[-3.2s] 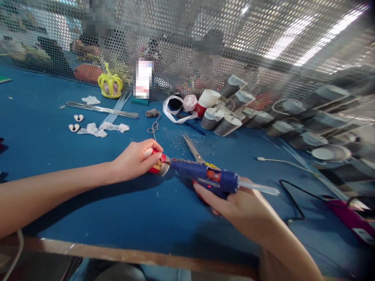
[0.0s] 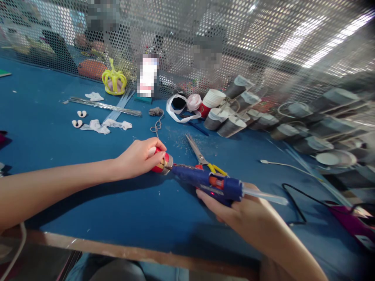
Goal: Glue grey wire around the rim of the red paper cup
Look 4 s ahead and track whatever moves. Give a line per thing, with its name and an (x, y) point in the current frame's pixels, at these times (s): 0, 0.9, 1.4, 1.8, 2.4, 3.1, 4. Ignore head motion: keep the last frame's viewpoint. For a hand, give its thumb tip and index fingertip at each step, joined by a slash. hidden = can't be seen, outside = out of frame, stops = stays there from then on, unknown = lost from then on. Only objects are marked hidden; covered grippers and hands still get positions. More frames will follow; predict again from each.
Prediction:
blue hot glue gun: hidden (216, 179) (219, 176) (222, 179) (220, 171) stops
left hand: (163, 152)/(163, 152) (164, 154)/(165, 156) (164, 159)/(167, 159) (163, 161)/(168, 162) (162, 166)/(168, 166) (162, 167)/(168, 167) (162, 161)/(168, 161)

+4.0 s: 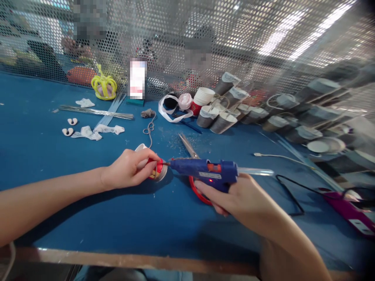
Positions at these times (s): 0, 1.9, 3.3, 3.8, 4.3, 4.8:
blue hot glue gun: (210, 171) (206, 181) (243, 137) (232, 146) (217, 143) (220, 150)
left hand: (154, 164)/(160, 162) (154, 157)/(157, 158) (155, 174)/(162, 172) (155, 180)/(162, 179) (156, 182)/(164, 182) (157, 185)/(167, 185)
right hand: (193, 181)/(213, 201) (198, 187)/(195, 194) (222, 147)/(225, 151) (221, 148)/(224, 155) (216, 143)/(219, 156) (176, 143)/(160, 169)

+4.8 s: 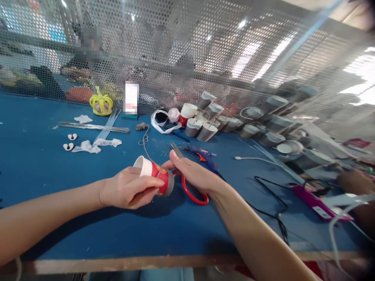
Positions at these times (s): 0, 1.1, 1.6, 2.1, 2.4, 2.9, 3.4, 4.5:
red paper cup: (155, 176) (154, 179) (157, 183) (158, 183) (159, 183) (158, 182) (158, 184) (154, 169)
grey wire strand: (145, 140) (158, 150) (157, 157) (155, 158) (155, 157) (154, 154) (152, 152) (147, 145)
left hand: (155, 187)/(163, 186) (157, 168)/(158, 169) (158, 176)/(160, 176) (156, 179)/(160, 180) (156, 181)/(160, 184) (157, 184)/(162, 187) (156, 179)/(161, 177) (157, 164)/(161, 157)
right hand: (168, 151)/(156, 175) (178, 154)/(177, 158) (172, 155)/(173, 161) (167, 159)/(168, 165) (165, 162)/(166, 168) (161, 164)/(165, 170) (159, 165)/(162, 170) (172, 155)/(171, 162)

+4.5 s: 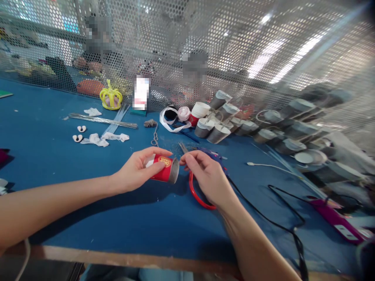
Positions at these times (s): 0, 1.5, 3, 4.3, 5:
blue hot glue gun: (215, 158) (219, 149) (207, 180) hidden (209, 172)
left hand: (166, 163)/(171, 156) (164, 172)/(166, 160) (161, 163)/(162, 162) (160, 167)/(164, 163) (159, 170)/(165, 165)
right hand: (183, 155)/(180, 162) (220, 156)/(221, 155) (194, 183)/(194, 185) unknown

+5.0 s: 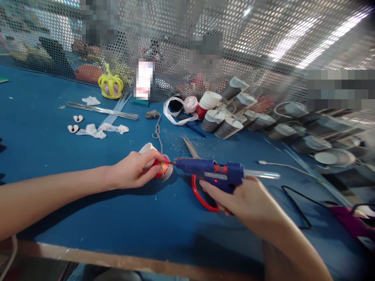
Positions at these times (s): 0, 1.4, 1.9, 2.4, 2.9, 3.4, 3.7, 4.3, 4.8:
red paper cup: (160, 165) (159, 164) (159, 163) (159, 164) (160, 165) (158, 161) (157, 157) (158, 158) (166, 172)
blue hot glue gun: (216, 172) (216, 176) (214, 182) (215, 178) (209, 167) (235, 153) (240, 142) (220, 146) (232, 158)
grey wire strand: (157, 133) (157, 133) (157, 133) (157, 133) (157, 133) (157, 133) (157, 133) (157, 133) (162, 139)
left hand: (158, 167)/(165, 162) (158, 165)/(163, 162) (160, 165)/(163, 162) (159, 165)/(163, 162) (158, 169)/(163, 167) (157, 159)/(158, 157) (156, 156)/(158, 153) (157, 161)/(162, 158) (163, 182)/(171, 180)
right hand: (200, 179)/(218, 199) (202, 182)/(211, 196) (201, 187)/(205, 197) (201, 182)/(210, 195) (196, 176)/(216, 194) (216, 166)/(232, 178) (226, 145)/(229, 153) (213, 144)/(209, 154) (192, 141)/(160, 153)

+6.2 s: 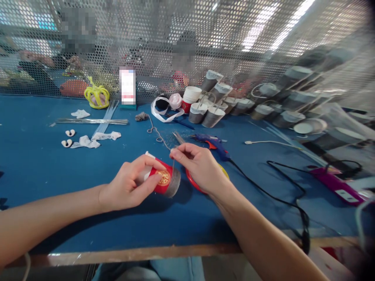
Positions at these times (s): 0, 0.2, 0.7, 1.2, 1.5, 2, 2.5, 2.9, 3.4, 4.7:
red paper cup: (162, 176) (163, 176) (162, 176) (161, 177) (161, 177) (160, 176) (150, 160) (147, 159) (155, 161) (134, 138)
left hand: (158, 175)/(162, 172) (158, 177)/(162, 173) (156, 178)/(161, 175) (156, 177)/(161, 174) (156, 176)/(161, 174) (156, 167)/(159, 164) (150, 148)/(152, 147) (150, 139)/(151, 137) (158, 157)/(162, 148) (134, 130)/(132, 121)
right hand: (170, 150)/(172, 158) (169, 151)/(171, 160) (165, 154)/(170, 164) (163, 156)/(169, 166) (161, 157)/(169, 167) (160, 155)/(166, 166) (159, 160)/(168, 164) (159, 166)/(167, 169) (172, 149)/(175, 155) (118, 216)/(124, 182)

